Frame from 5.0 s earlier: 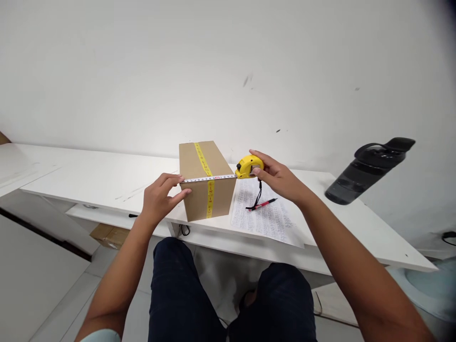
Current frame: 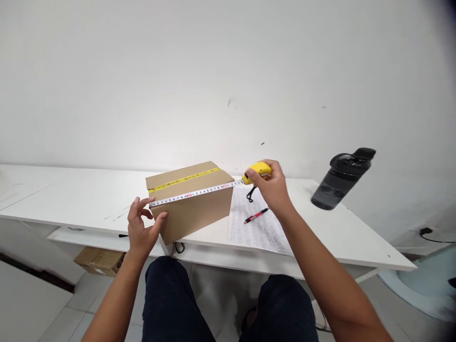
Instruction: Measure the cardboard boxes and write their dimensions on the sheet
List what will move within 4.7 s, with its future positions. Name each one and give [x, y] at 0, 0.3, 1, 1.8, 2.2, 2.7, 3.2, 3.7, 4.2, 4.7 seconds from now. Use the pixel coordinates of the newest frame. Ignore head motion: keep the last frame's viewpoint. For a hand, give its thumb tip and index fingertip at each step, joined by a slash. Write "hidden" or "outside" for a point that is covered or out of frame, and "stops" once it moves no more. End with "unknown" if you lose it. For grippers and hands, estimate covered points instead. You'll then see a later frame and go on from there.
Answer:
cardboard box with yellow tape: [191, 200] [191, 199] [187, 185] [184, 191] [191, 207] [190, 205] [194, 203] [196, 201] stops
yellow tape measure: [257, 172] [283, 204] [221, 257] [216, 180] [237, 190] [255, 198] [251, 190] [261, 195] [256, 197] [232, 189]
left hand: [162, 212]/[144, 198] [167, 215]/[157, 195] [165, 174]/[161, 168] [158, 178]/[159, 185] [162, 191]/[150, 182] [174, 187]/[175, 176] [178, 189]/[174, 176] [180, 189]/[183, 179] stops
right hand: [242, 168]/[252, 164] [274, 200]/[289, 197] [232, 245]/[217, 252] [211, 185]/[219, 168] [233, 194]/[237, 175] [252, 201]/[254, 182] [247, 196]/[249, 175] [254, 200]/[262, 180] [248, 202]/[257, 181] [224, 193]/[231, 173]

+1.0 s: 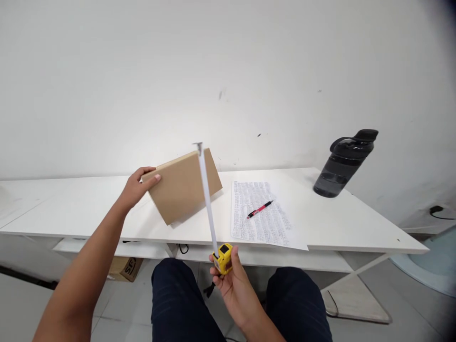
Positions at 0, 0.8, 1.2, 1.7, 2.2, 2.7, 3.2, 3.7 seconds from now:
cardboard box with yellow tape: [184, 186] [182, 192] [190, 208] [189, 206] [193, 203] [194, 201] stops
yellow tape measure: [224, 257] [212, 178] [235, 186] [254, 193] [249, 185] [260, 189] [254, 192] [229, 186]
left hand: [160, 177]/[156, 171] [154, 181]/[157, 188] [159, 195]/[147, 186] [169, 190]/[171, 178] [174, 191]/[171, 178] [176, 191]/[179, 180] [179, 190]/[182, 182] [179, 191]/[182, 182]
right hand: [233, 244]/[219, 252] [208, 183]/[214, 165] [230, 191]/[234, 171] [251, 197]/[252, 177] [245, 192]/[246, 170] [253, 195]/[260, 174] [247, 198]/[255, 175] [222, 191]/[227, 169]

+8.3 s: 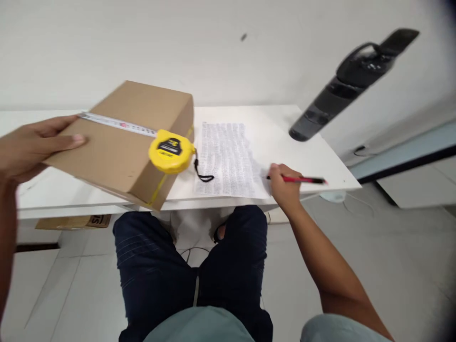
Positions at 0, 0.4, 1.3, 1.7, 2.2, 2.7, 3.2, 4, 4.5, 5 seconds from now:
cardboard box with yellow tape: [127, 143] [125, 155] [130, 164] [135, 170] [133, 170] [112, 185] [116, 167] [89, 168] [91, 157] [86, 157]
yellow tape measure: [171, 151] [171, 151] [178, 149] [150, 182] [104, 223] [171, 134] [150, 133] [168, 100] [171, 96] [190, 81]
red and black pen: [297, 180] [247, 167] [243, 187] stops
left hand: [91, 141]/[92, 126] [81, 145]/[93, 124] [80, 152]/[92, 129] [78, 152]/[76, 133] [68, 148]/[81, 137] [56, 201]/[56, 174] [37, 177]/[24, 163] [117, 207]/[101, 194] [130, 192]/[117, 192] [126, 192]/[113, 196]
right hand: [271, 164]/[271, 178] [252, 163]/[250, 149] [175, 162]/[185, 132] [162, 194]/[141, 161] [130, 231]/[52, 226] [185, 138]/[175, 110] [155, 137]/[155, 107] [150, 112]/[164, 80] [154, 111]/[166, 80] [176, 92]/[186, 68]

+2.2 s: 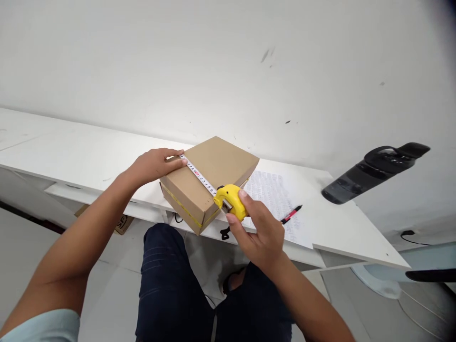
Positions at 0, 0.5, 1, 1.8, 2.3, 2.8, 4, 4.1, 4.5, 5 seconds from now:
cardboard box with yellow tape: [207, 182] [200, 188] [201, 177] [200, 173] [200, 167] [200, 167] [197, 169] [188, 160] [183, 164] [187, 170]
yellow tape measure: [231, 201] [247, 166] [234, 163] [242, 146] [245, 144] [254, 136] [291, 170] [280, 171] [246, 160] [271, 152]
left hand: [185, 159]/[183, 154] [177, 186]/[171, 172] [166, 171]/[159, 161] [200, 202]/[205, 190] [210, 196]/[208, 192] [210, 194]/[209, 193] [202, 183]/[199, 165] [192, 163]/[186, 148] [154, 154]/[152, 152] [160, 153]/[161, 146]
right hand: [231, 214]/[241, 190] [259, 171]/[255, 154] [242, 166]/[242, 149] [231, 150]/[243, 134] [232, 150]/[243, 134] [243, 141]/[252, 128] [306, 157]/[296, 159] [287, 162]/[284, 159] [240, 154]/[247, 144] [266, 150]/[266, 139]

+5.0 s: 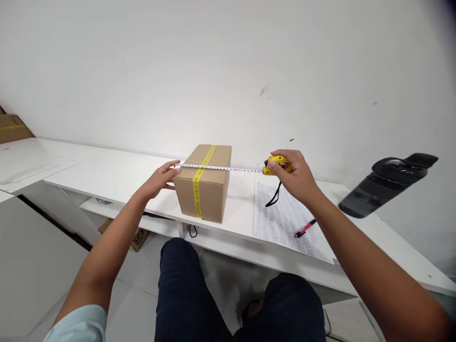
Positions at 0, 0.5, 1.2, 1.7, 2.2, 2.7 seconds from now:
cardboard box with yellow tape: [204, 182] [210, 184] [214, 179] stops
yellow tape measure: [276, 165] [294, 175] [302, 180] [295, 180] [250, 169] [255, 169]
left hand: [182, 169]/[182, 163] [186, 168]/[186, 163] [192, 170]/[194, 163] stops
right hand: [271, 164]/[271, 155] [285, 172]/[285, 164] [291, 177]/[293, 167] [282, 178]/[285, 167] [241, 168]/[241, 157] [250, 170]/[250, 149]

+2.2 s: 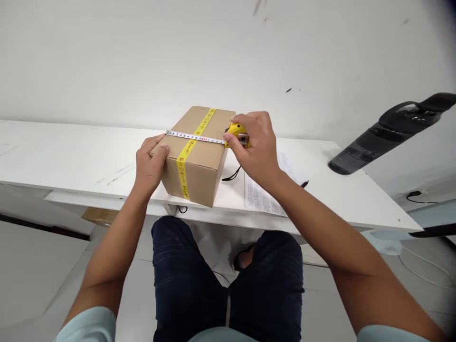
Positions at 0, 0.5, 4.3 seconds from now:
yellow tape measure: [237, 135] [246, 134] [242, 153]
red and black pen: [304, 185] [304, 185] [352, 200]
right hand: [227, 135]/[226, 120] [240, 138]/[239, 104] [320, 190]/[319, 203]

